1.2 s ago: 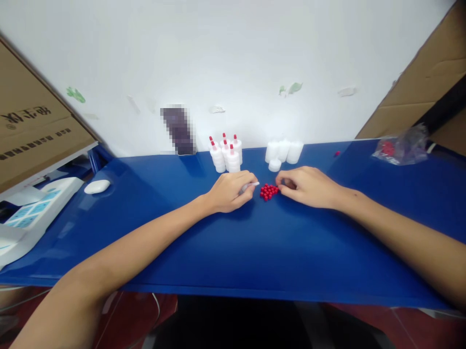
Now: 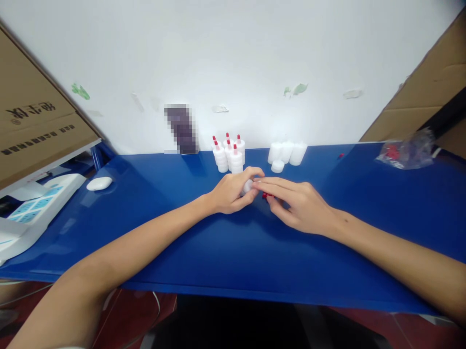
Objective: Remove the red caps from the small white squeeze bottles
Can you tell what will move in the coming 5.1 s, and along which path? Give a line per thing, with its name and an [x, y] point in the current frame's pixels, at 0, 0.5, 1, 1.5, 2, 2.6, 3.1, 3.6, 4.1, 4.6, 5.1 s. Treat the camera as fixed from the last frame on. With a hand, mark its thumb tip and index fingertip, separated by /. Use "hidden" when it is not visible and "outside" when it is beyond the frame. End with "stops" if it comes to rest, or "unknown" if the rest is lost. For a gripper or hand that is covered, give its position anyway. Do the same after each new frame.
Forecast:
white nozzle lid: [249, 186] [283, 156] hidden hidden hidden hidden hidden hidden hidden hidden hidden
white nozzle lid: hidden hidden hidden [254, 197] [255, 198] [257, 197] [259, 196] [258, 195] [253, 189] [253, 188] [266, 165]
small red cap: hidden [255, 187] hidden hidden hidden hidden [285, 185] [283, 188] hidden hidden hidden
left hand: [257, 191]/[264, 177] [254, 188]/[262, 190] [258, 183]/[259, 186] [261, 198]/[267, 189] [262, 201]/[264, 194] [262, 197]/[267, 195] [260, 195]/[262, 198] [260, 194]/[261, 198] [260, 190]/[267, 182] [254, 184]/[266, 175] [255, 185]/[262, 165]
right hand: [273, 197]/[254, 186] [290, 168]/[283, 151] [284, 175]/[276, 161] [266, 199]/[261, 195] [264, 200]/[266, 201] [287, 184]/[288, 193] [287, 188]/[295, 190] [287, 188]/[290, 192] [283, 187]/[284, 191] [269, 204]/[258, 203] [287, 180]/[270, 172]

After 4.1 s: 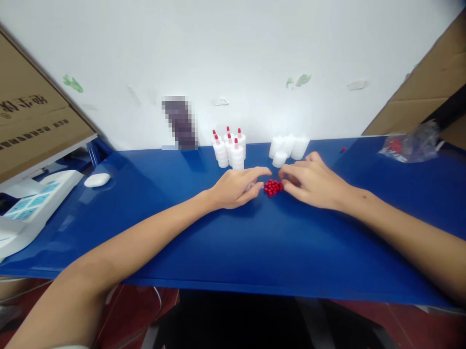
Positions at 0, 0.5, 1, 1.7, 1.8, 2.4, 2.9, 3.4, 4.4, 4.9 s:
white nozzle lid: [255, 184] [255, 183] [268, 159] [281, 147] [281, 148] hidden hidden hidden hidden hidden
small red cap: hidden hidden hidden hidden hidden [261, 182] [266, 189] [267, 186] [283, 183] [282, 183]
left hand: [262, 184]/[269, 176] [256, 179]/[269, 169] [257, 180]/[264, 159] [252, 180]/[273, 173] [252, 178]/[276, 165] [267, 192]/[263, 180] [264, 195]/[261, 186] [261, 190]/[261, 190] [258, 185]/[263, 188] [258, 185]/[265, 185]
right hand: [285, 182]/[286, 186] [271, 199]/[260, 198] [290, 174]/[272, 166] [293, 156]/[286, 144] [291, 157]/[284, 144] [278, 178]/[277, 177] [265, 192]/[275, 197] [264, 189]/[272, 193] [286, 185]/[289, 189] [288, 184]/[287, 187]

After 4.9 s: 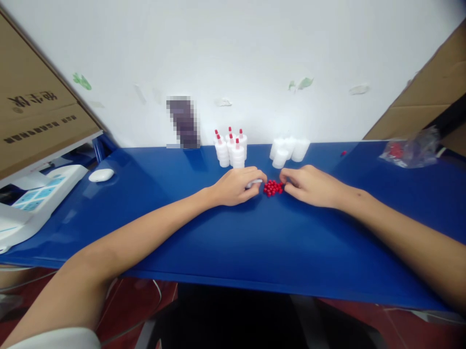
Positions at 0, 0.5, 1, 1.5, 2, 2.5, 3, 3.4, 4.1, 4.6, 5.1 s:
white nozzle lid: [253, 183] [253, 183] [252, 178] [267, 164] [281, 148] hidden hidden hidden hidden hidden hidden
bottle-shaped stack of white nozzle lids: [238, 158] [238, 158] [238, 158] [238, 158] [241, 160] [251, 166] [270, 170] [273, 164] [265, 168] [260, 177] [257, 180]
small red cap: [237, 141] [237, 141] [237, 141] [237, 141] [244, 140] [255, 148] [273, 147] [283, 146] [269, 153] [262, 159] [262, 163]
left hand: [258, 185]/[265, 185] [259, 185]/[266, 184] [256, 187]/[270, 163] [251, 169]/[249, 146] [239, 157]/[241, 151] [254, 163]/[252, 156] [261, 181]/[268, 155] [261, 179]/[269, 155] [253, 165]/[256, 166] [256, 168]/[244, 175] [259, 174]/[261, 164]
right hand: [287, 185]/[287, 188] [283, 184]/[282, 186] [272, 194]/[261, 191] [284, 175]/[270, 160] [290, 164]/[283, 142] [287, 167]/[276, 149] [277, 172]/[263, 151] [280, 166]/[269, 150] [278, 173]/[266, 148] [277, 176]/[260, 155] [278, 178]/[259, 156]

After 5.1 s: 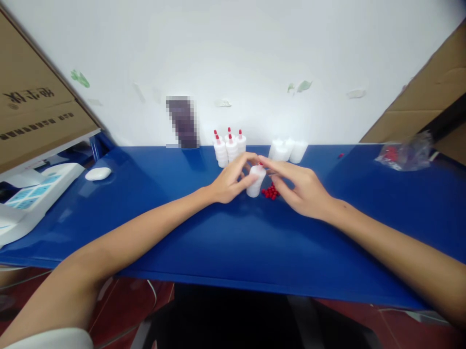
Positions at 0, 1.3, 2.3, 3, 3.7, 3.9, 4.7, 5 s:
white nozzle lid: hidden [262, 180] [260, 177] [260, 177] [260, 178] [260, 179] [278, 171] [291, 168]
small red cap: [261, 164] hidden [286, 180] [280, 179] hidden hidden hidden hidden
left hand: [257, 174]/[259, 165] [260, 188]/[267, 177] [260, 186]/[267, 175] [260, 187]/[267, 175] [260, 186]/[267, 175] [260, 186]/[267, 175] [264, 188]/[269, 167] [262, 186]/[268, 174]
right hand: [276, 179]/[258, 157] [277, 173]/[279, 181] [286, 180]/[286, 180] [284, 183]/[274, 180] [279, 183]/[271, 185] [277, 184]/[270, 188] [285, 168]/[289, 178] [298, 165]/[300, 172]

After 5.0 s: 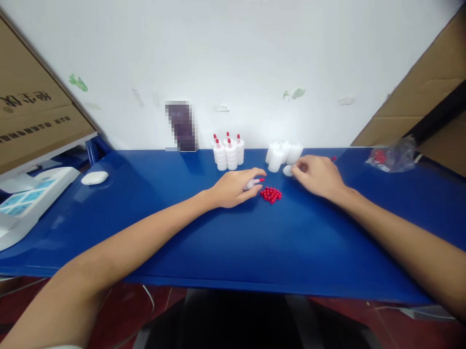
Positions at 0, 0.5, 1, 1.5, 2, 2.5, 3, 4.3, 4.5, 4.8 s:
bottle-shaped stack of white nozzle lids: [250, 184] [250, 185] [252, 194] [254, 197] [247, 190] [248, 189] [249, 189] [248, 181] [248, 180] hidden
white nozzle lid: [253, 182] [254, 183] [255, 193] [253, 191] [252, 188] [252, 188] [252, 188] [286, 161] stops
small red cap: [261, 180] [262, 181] [264, 192] [266, 192] [273, 190] [280, 188] hidden hidden hidden hidden
left hand: [261, 188]/[266, 176] [261, 188]/[264, 182] [259, 196]/[256, 196] [260, 197]/[254, 199] [257, 190]/[256, 191] [258, 190]/[256, 192] [259, 190]/[258, 191] [253, 179]/[249, 187] [248, 181]/[251, 183] [252, 182]/[255, 181]
right hand: [295, 167]/[296, 174] [292, 170]/[291, 175] [262, 195]/[269, 199] [263, 197]/[275, 203] [281, 181]/[288, 185] [283, 190]/[284, 191] [278, 186]/[278, 191] [292, 160]/[292, 165] [291, 161]/[292, 170] [272, 181]/[282, 193]

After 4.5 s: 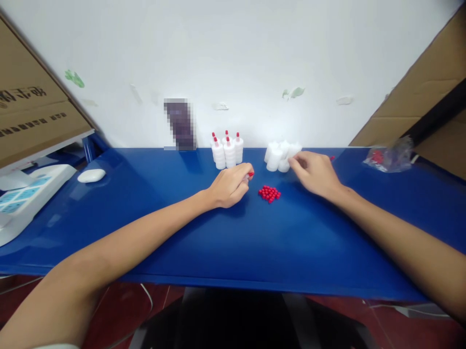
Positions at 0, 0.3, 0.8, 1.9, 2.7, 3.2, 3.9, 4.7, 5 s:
bottle-shaped stack of white nozzle lids: [246, 179] hidden hidden [252, 184] [249, 182] [244, 177] [249, 182] [254, 189] [255, 190]
white nozzle lid: hidden hidden hidden [255, 184] [253, 183] [285, 161] stops
small red cap: [251, 174] [253, 175] [260, 197] [281, 187] hidden hidden hidden hidden hidden
left hand: [246, 180]/[250, 182] [251, 182]/[253, 180] [256, 195]/[250, 199] [254, 180]/[254, 185] [257, 181]/[256, 181] [255, 176]/[258, 169] [258, 181]/[260, 178] [261, 194]/[268, 182] [259, 192]/[258, 190]
right hand: [289, 161]/[291, 170] [271, 180]/[280, 192] [260, 200]/[269, 206] [282, 191]/[286, 191] [272, 196]/[260, 193] [294, 166]/[286, 169] [293, 163]/[284, 152] [262, 191]/[268, 191] [264, 189]/[273, 197]

